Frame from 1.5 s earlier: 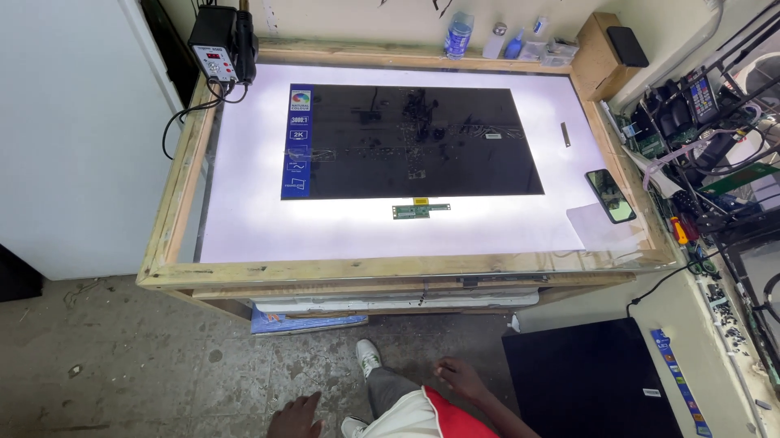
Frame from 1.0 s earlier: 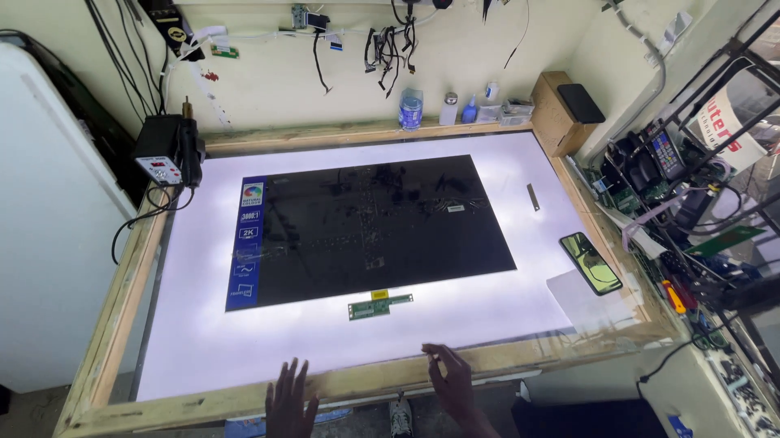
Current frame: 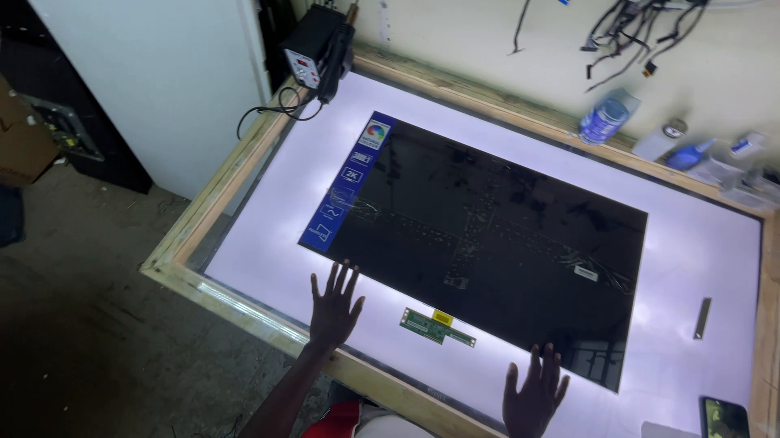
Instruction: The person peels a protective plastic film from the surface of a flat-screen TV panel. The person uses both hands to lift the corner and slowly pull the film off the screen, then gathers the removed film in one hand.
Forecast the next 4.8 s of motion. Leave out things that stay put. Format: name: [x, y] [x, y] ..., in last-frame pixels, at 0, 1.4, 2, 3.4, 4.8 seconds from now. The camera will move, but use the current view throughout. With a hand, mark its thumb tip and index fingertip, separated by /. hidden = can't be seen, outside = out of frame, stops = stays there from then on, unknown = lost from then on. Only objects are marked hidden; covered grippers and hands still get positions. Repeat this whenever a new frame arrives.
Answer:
clear plastic film strip: [396, 224] [396, 224] [396, 224] [396, 224] [356, 205]
left hand: [364, 296]/[358, 266] [329, 237]/[323, 216] [330, 237]/[323, 215] [328, 236]/[323, 215] [334, 241]/[326, 218]
right hand: [515, 366]/[538, 347] [331, 188]/[336, 193] [327, 186]/[334, 192] [317, 181]/[313, 170] [339, 195]/[345, 200]

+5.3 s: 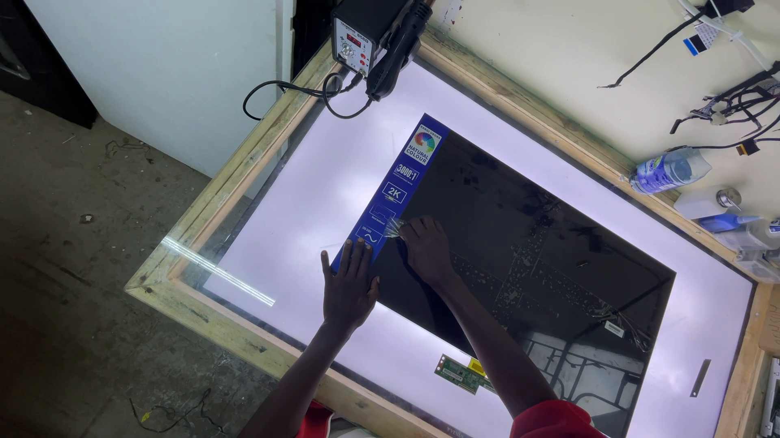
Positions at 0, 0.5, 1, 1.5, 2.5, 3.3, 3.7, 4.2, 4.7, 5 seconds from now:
clear plastic film strip: [397, 229] [410, 240] [419, 242] [412, 239] [413, 242] [426, 250] [434, 255] [443, 261] [451, 266] [455, 269]
left hand: [378, 279]/[370, 249] [379, 278]/[371, 249] [388, 247]/[395, 219] stops
right hand: [403, 233]/[402, 234] [419, 247]/[419, 245] [414, 248]/[418, 241] [404, 245]/[408, 239] [418, 240]/[422, 254] [434, 253]/[433, 263] [444, 259]/[443, 269] [455, 269]/[454, 279] [467, 277]/[465, 287] [470, 279]/[470, 290]

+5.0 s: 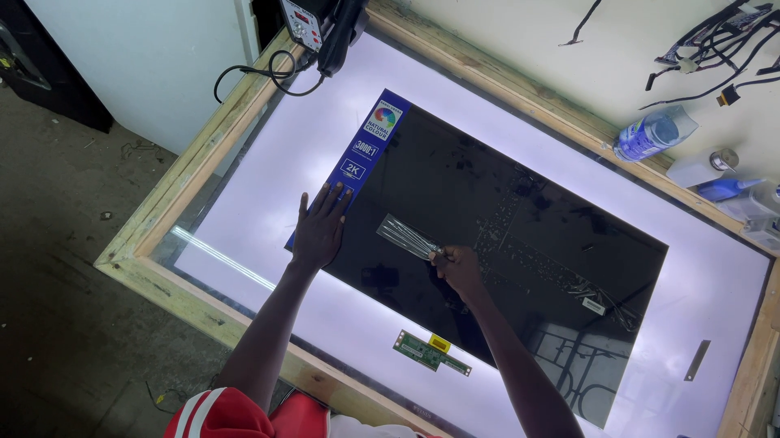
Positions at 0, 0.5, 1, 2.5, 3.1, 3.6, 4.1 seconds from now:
clear plastic film strip: [409, 240] [417, 244] [425, 249] [464, 272] [482, 283] [500, 292] [516, 301]
right hand: [432, 252]/[432, 263] [440, 260]/[441, 271] [455, 268]/[455, 279] [509, 300]/[509, 311] [535, 314]/[535, 325] [562, 329]/[561, 338] [589, 345]/[589, 355]

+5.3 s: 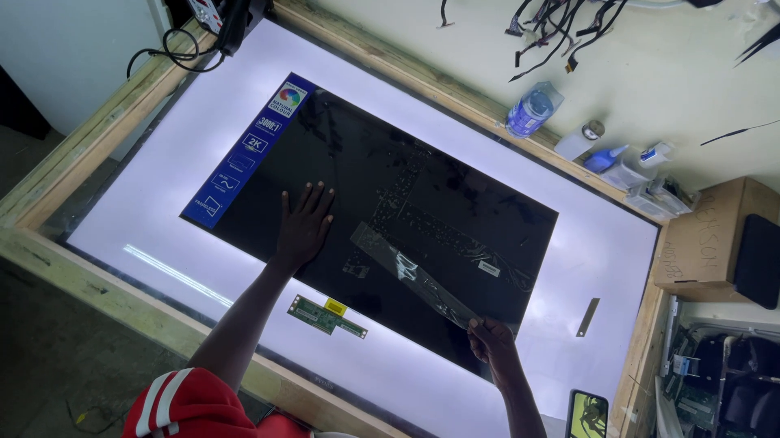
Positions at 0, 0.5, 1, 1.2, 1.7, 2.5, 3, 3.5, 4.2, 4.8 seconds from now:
clear plastic film strip: [414, 277] [419, 280] [422, 285] [423, 287] [427, 290] [419, 303] [409, 310] [409, 312] [448, 260] [443, 227]
left hand: [330, 216]/[333, 189] [329, 216]/[332, 190] [329, 216]/[331, 190] [329, 216]/[330, 191] [328, 216]/[331, 190] [329, 216]/[331, 190] [328, 216]/[330, 191] [327, 216]/[330, 191] [328, 212]/[331, 191] [384, 258]/[388, 238]
right hand: [472, 320]/[471, 334] [480, 325]/[483, 341] [487, 331]/[488, 345] [488, 334]/[489, 348] [493, 340]/[494, 353] [473, 369]/[470, 382] [454, 388]/[452, 401] [460, 385]/[454, 396] [526, 279]/[525, 287] [501, 220]/[480, 222]

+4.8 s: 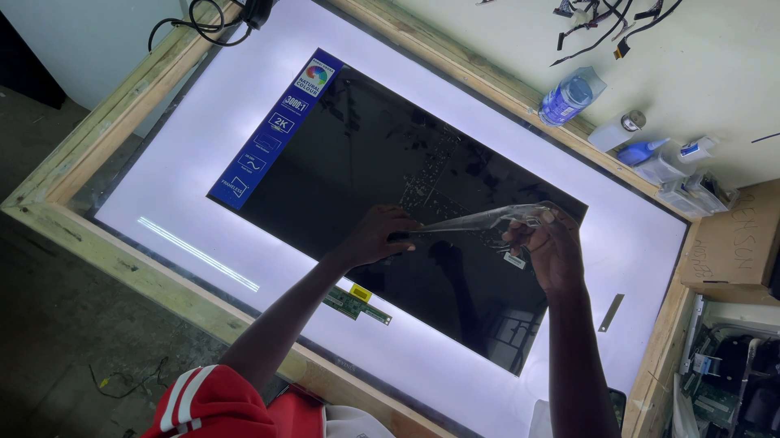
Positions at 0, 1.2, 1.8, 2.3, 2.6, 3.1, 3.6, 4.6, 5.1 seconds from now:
clear plastic film strip: [485, 219] [455, 235] [440, 226] [447, 237] [448, 243] [445, 243] [449, 233] [446, 251] [457, 264]
left hand: [418, 247]/[422, 228] [385, 233]/[388, 230] [376, 231]/[379, 234] [383, 230]/[379, 232] [384, 230]/[381, 229] [384, 226]/[382, 229] [384, 228]/[381, 229] [392, 229]/[406, 207] [393, 229]/[407, 208]
right hand: [547, 215]/[524, 216] [435, 232]/[432, 238] [427, 233]/[429, 228] [431, 246]/[433, 230] [430, 248]/[432, 232] [431, 250]/[431, 233] [437, 238]/[439, 222] [445, 253]/[440, 239] [451, 267]/[448, 249]

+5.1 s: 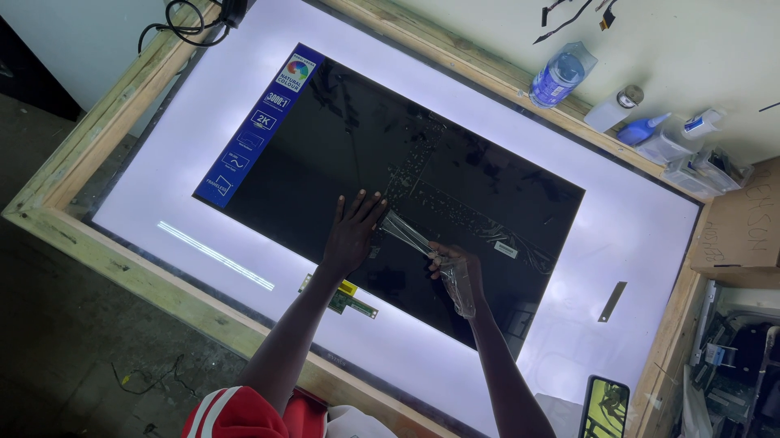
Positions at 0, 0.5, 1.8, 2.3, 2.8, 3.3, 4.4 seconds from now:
clear plastic film strip: [440, 257] [462, 270] [563, 353] [407, 361] [346, 303] hidden hidden
left hand: [374, 222]/[388, 201] [375, 223]/[388, 202] [373, 225]/[383, 201] [418, 378]/[415, 326] [345, 285]/[356, 297] [486, 350]/[485, 299] [317, 213]/[326, 211]
right hand: [434, 260]/[432, 242] [457, 276]/[455, 258] [580, 384]/[570, 353] [406, 358]/[408, 338] [434, 362]/[434, 345] [455, 316]/[449, 282] [435, 114]/[430, 106]

